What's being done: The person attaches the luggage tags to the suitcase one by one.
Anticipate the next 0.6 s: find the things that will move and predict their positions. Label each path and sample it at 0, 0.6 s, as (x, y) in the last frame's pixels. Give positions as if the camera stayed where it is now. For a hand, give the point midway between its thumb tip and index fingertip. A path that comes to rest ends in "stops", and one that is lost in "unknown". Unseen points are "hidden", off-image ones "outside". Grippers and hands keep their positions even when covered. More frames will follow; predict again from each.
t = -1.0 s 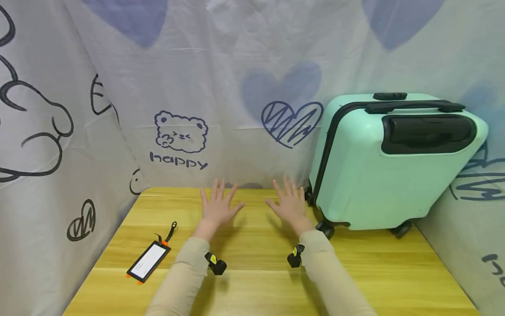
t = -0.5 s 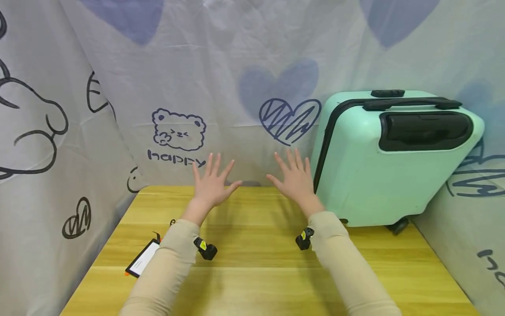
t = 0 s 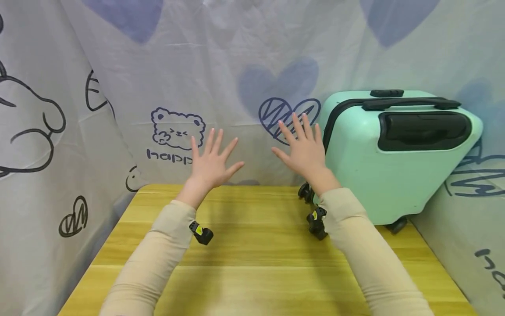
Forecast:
left hand: (240, 150) (251, 128)
right hand: (274, 137) (298, 107)

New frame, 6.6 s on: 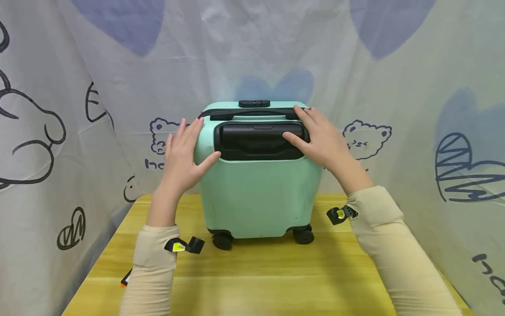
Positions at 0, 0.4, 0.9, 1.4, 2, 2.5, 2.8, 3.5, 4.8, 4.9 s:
orange and black luggage tag: (128, 278) (128, 278) (128, 278) (128, 278) (128, 278) (128, 278) (142, 271) (142, 273) (135, 249) (133, 247)
left hand: (213, 137) (196, 166) (167, 195) (157, 222) (162, 234) (171, 237) (171, 237) (168, 237) (163, 224) (162, 221)

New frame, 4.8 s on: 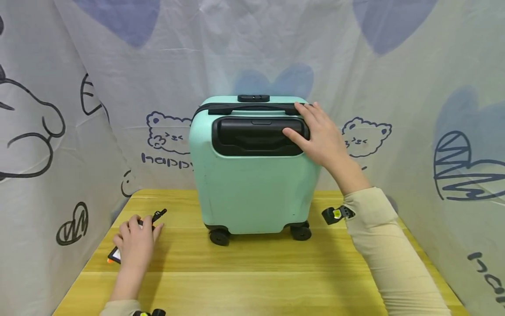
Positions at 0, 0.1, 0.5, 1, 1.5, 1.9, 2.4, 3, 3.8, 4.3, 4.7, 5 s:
orange and black luggage tag: (129, 244) (128, 241) (123, 225) (122, 198) (127, 169) (137, 152) (162, 140) (185, 135) (203, 135) (208, 135) (215, 139) (220, 137)
left hand: (160, 220) (159, 217) (156, 201) (158, 176) (165, 151) (176, 137) (199, 126) (219, 124) (228, 123) (230, 117) (227, 109) (229, 102)

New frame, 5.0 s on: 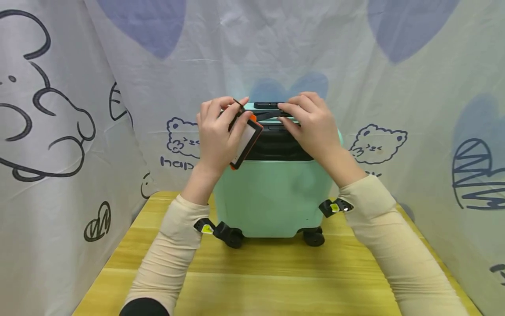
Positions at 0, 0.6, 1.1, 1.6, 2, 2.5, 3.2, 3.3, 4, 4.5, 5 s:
orange and black luggage tag: (243, 141) (255, 140) (264, 145) (272, 146) (279, 149) (278, 148) (279, 150) (279, 150) (286, 154) (292, 156) (291, 153)
left hand: (248, 109) (254, 99) (266, 105) (274, 109) (277, 112) (274, 111) (275, 106) (275, 106) (275, 116) (279, 121) (279, 122)
right hand: (276, 113) (293, 112) (295, 115) (297, 114) (293, 108) (287, 109) (281, 122) (281, 122) (287, 119) (293, 121) (293, 116)

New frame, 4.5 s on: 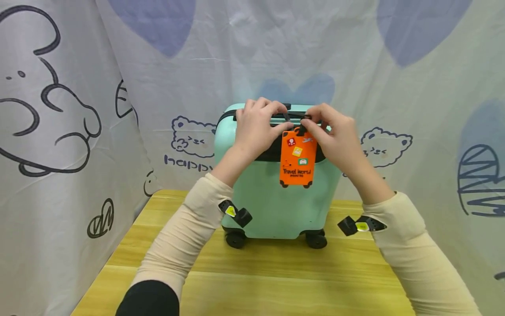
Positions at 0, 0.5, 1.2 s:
orange and black luggage tag: (298, 158) (297, 154) (298, 145)
left hand: (286, 122) (285, 123) (279, 108)
right hand: (301, 123) (301, 117) (300, 107)

